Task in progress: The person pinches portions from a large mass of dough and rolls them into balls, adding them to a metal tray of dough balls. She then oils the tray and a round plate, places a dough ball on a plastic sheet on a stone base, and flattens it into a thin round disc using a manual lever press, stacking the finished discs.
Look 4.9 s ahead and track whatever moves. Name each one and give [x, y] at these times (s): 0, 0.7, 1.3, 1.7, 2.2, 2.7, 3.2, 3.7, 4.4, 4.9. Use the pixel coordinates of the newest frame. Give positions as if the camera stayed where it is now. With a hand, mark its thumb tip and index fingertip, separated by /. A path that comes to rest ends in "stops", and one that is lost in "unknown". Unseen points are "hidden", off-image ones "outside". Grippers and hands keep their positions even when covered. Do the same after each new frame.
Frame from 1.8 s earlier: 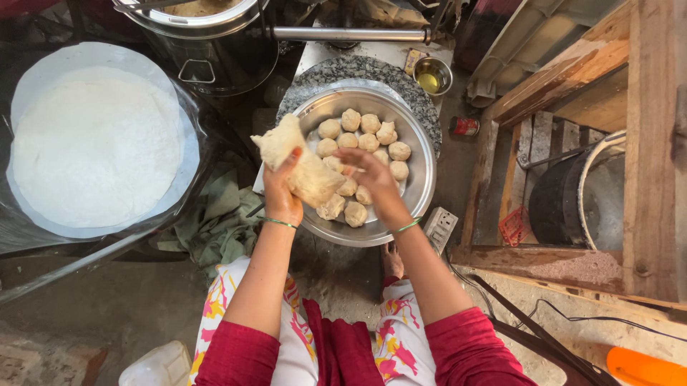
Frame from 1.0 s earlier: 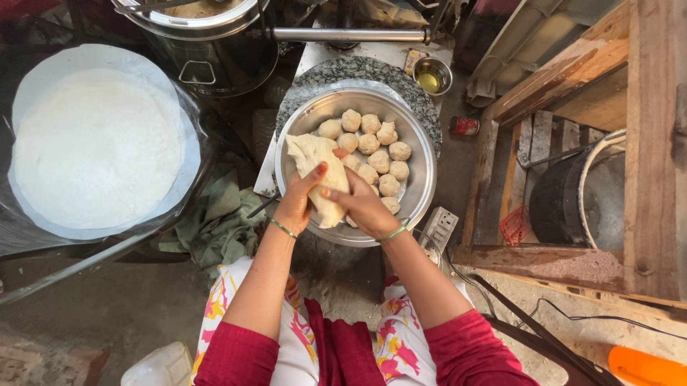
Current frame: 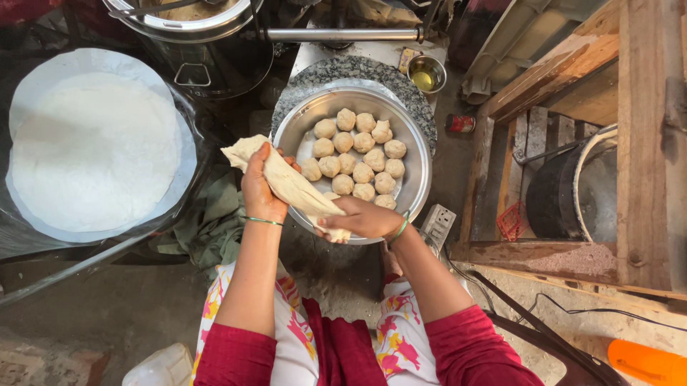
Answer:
large dough mass: [286, 182] [159, 143] [157, 146] [157, 141] hidden hidden hidden hidden hidden hidden
small dough ball: hidden [378, 177] [387, 157] [406, 162] [405, 171] [351, 190] [350, 189] [297, 180] [313, 176] [325, 172]
small dough ball: [327, 205] [327, 205] [327, 205] [327, 205] [327, 205] [327, 205] [326, 205] [326, 205] [331, 192] [335, 179]
left hand: [264, 144]/[275, 150] [85, 182]/[128, 127] [81, 186]/[125, 129] [76, 188]/[120, 132] [210, 132]/[246, 119] [336, 164]/[361, 164] [328, 162]/[361, 165] [300, 149]/[304, 166] [335, 168]/[342, 168] [332, 163]/[337, 171]
right hand: [319, 224]/[321, 231] [382, 157]/[381, 146] [411, 142]/[397, 142] [417, 138]/[406, 142] [435, 132]/[420, 160] [379, 153]/[369, 138] [345, 157]/[357, 124] [333, 210]/[325, 193] [340, 180]/[340, 167] [346, 193]/[343, 167]

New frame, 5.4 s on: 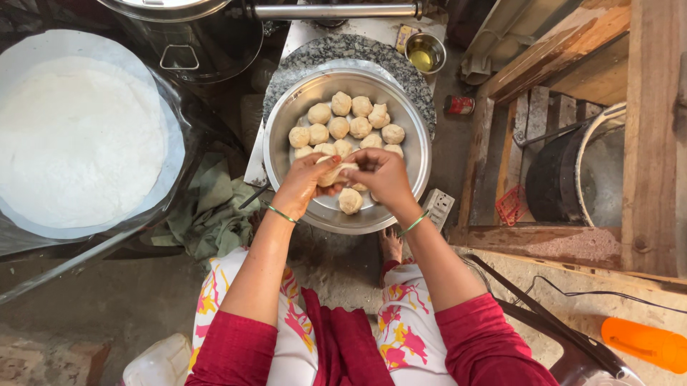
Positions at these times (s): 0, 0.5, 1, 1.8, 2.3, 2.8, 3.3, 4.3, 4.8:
small dough ball: [325, 164] [288, 155] [304, 162] [330, 165] [326, 166] [322, 159] [339, 179] hidden hidden
small dough ball: [340, 175] [304, 180] [312, 186] [321, 196] stops
small dough ball: [350, 200] [350, 200] [345, 200] [352, 169] [350, 171] [358, 161] [364, 179] [345, 204] [345, 204]
left hand: [336, 154]/[340, 166] [319, 146]/[303, 146] [334, 159]/[317, 163] [345, 163]/[351, 158] [339, 163]/[342, 163] [342, 163]/[332, 153] [359, 187]/[363, 176] [331, 158]/[334, 158] [327, 175]/[332, 173]
right hand: [346, 174]/[346, 164] [359, 192]/[362, 179] [349, 209]/[346, 185] [352, 171]/[350, 161] [351, 175]/[348, 162] [373, 158]/[369, 149] [414, 131]/[413, 132] [514, 239]/[519, 230] outside

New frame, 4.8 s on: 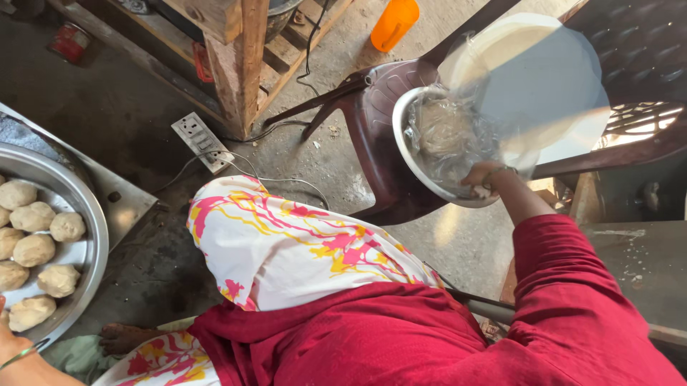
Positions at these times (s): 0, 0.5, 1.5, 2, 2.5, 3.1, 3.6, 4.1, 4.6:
left hand: [9, 288]/[10, 281] outside outside outside outside outside outside outside outside
right hand: [456, 181]/[471, 186] [450, 145]/[463, 144] unknown

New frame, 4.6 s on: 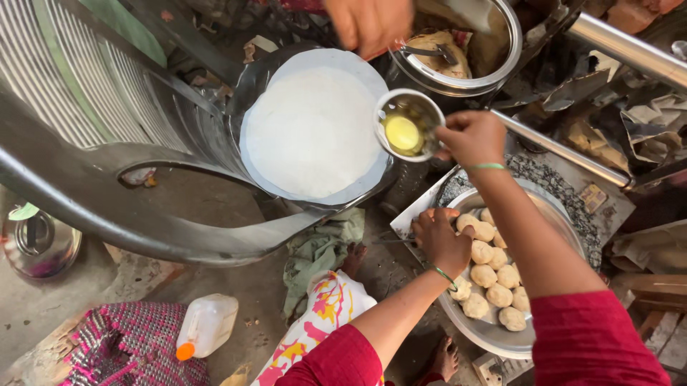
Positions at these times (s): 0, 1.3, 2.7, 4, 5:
small steel oil bowl: [409, 125] [317, 49] [328, 117] stops
round metal tray of dough balls: [507, 270] [507, 270] [506, 268] [494, 243] [486, 242]
left hand: [472, 231]/[454, 216] [473, 229]/[453, 218] [463, 224]/[449, 214] [434, 215]/[432, 205] [427, 214]/[422, 206]
right hand: [439, 132]/[441, 129] [348, 59]/[353, 61] [540, 276]/[541, 269] [503, 301]/[503, 296] [486, 299]/[490, 296]

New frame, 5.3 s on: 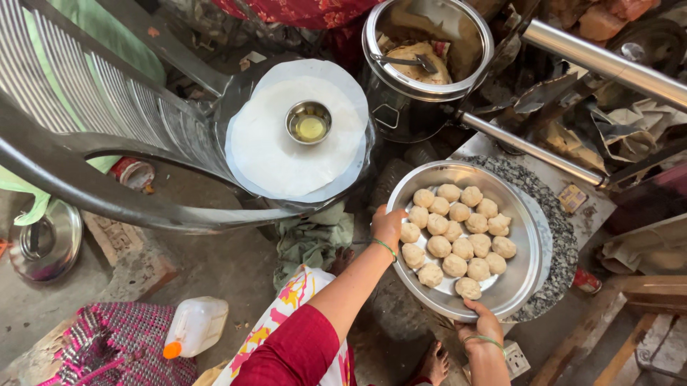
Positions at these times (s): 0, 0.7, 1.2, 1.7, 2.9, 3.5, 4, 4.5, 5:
small steel oil bowl: [308, 122] [308, 122] [308, 122] [308, 122] [308, 122] [308, 122] [308, 122] [308, 122] [331, 102]
left hand: [404, 212]/[401, 206] [402, 211]/[402, 204] [399, 213]/[398, 207] [401, 212]/[400, 206] [403, 211]/[401, 207] [402, 211]/[401, 207] [404, 210]/[402, 205] [329, 139]/[316, 139] [318, 124]/[316, 110]

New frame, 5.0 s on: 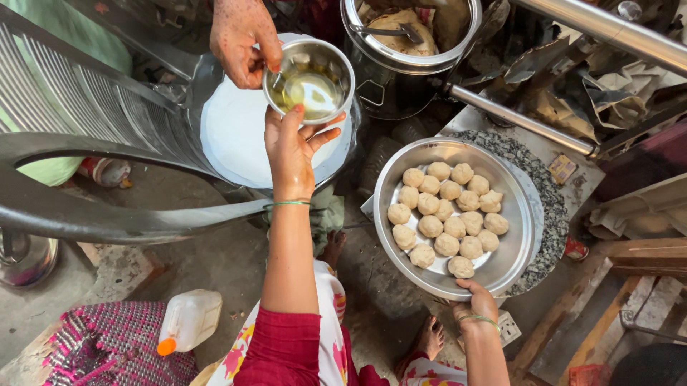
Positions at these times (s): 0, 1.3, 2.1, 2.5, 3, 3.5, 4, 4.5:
small steel oil bowl: [309, 81] [423, 143] [299, 101] [280, 97] [282, 100] [294, 101] [289, 99] [296, 102]
round metal tray of dough balls: [454, 219] [480, 220] stops
stack of round plastic sheets with flat dough discs: [268, 120] [268, 120] [268, 120] [259, 108] [227, 105] [227, 101] [227, 96] [246, 91]
left hand: [297, 107]/[294, 90] [402, 159]/[412, 138] [294, 128]/[290, 104] [277, 124]/[278, 106] [280, 127]/[276, 107] [294, 127]/[289, 108] [290, 126]/[287, 108] [296, 131]/[290, 107]
right hand: [462, 280]/[461, 276] [481, 276]/[484, 275] [338, 121]/[354, 117] [344, 103]/[351, 107] [264, 161]/[272, 129] [251, 201]/[233, 139] [258, 177]/[243, 140] [316, 160]/[300, 144]

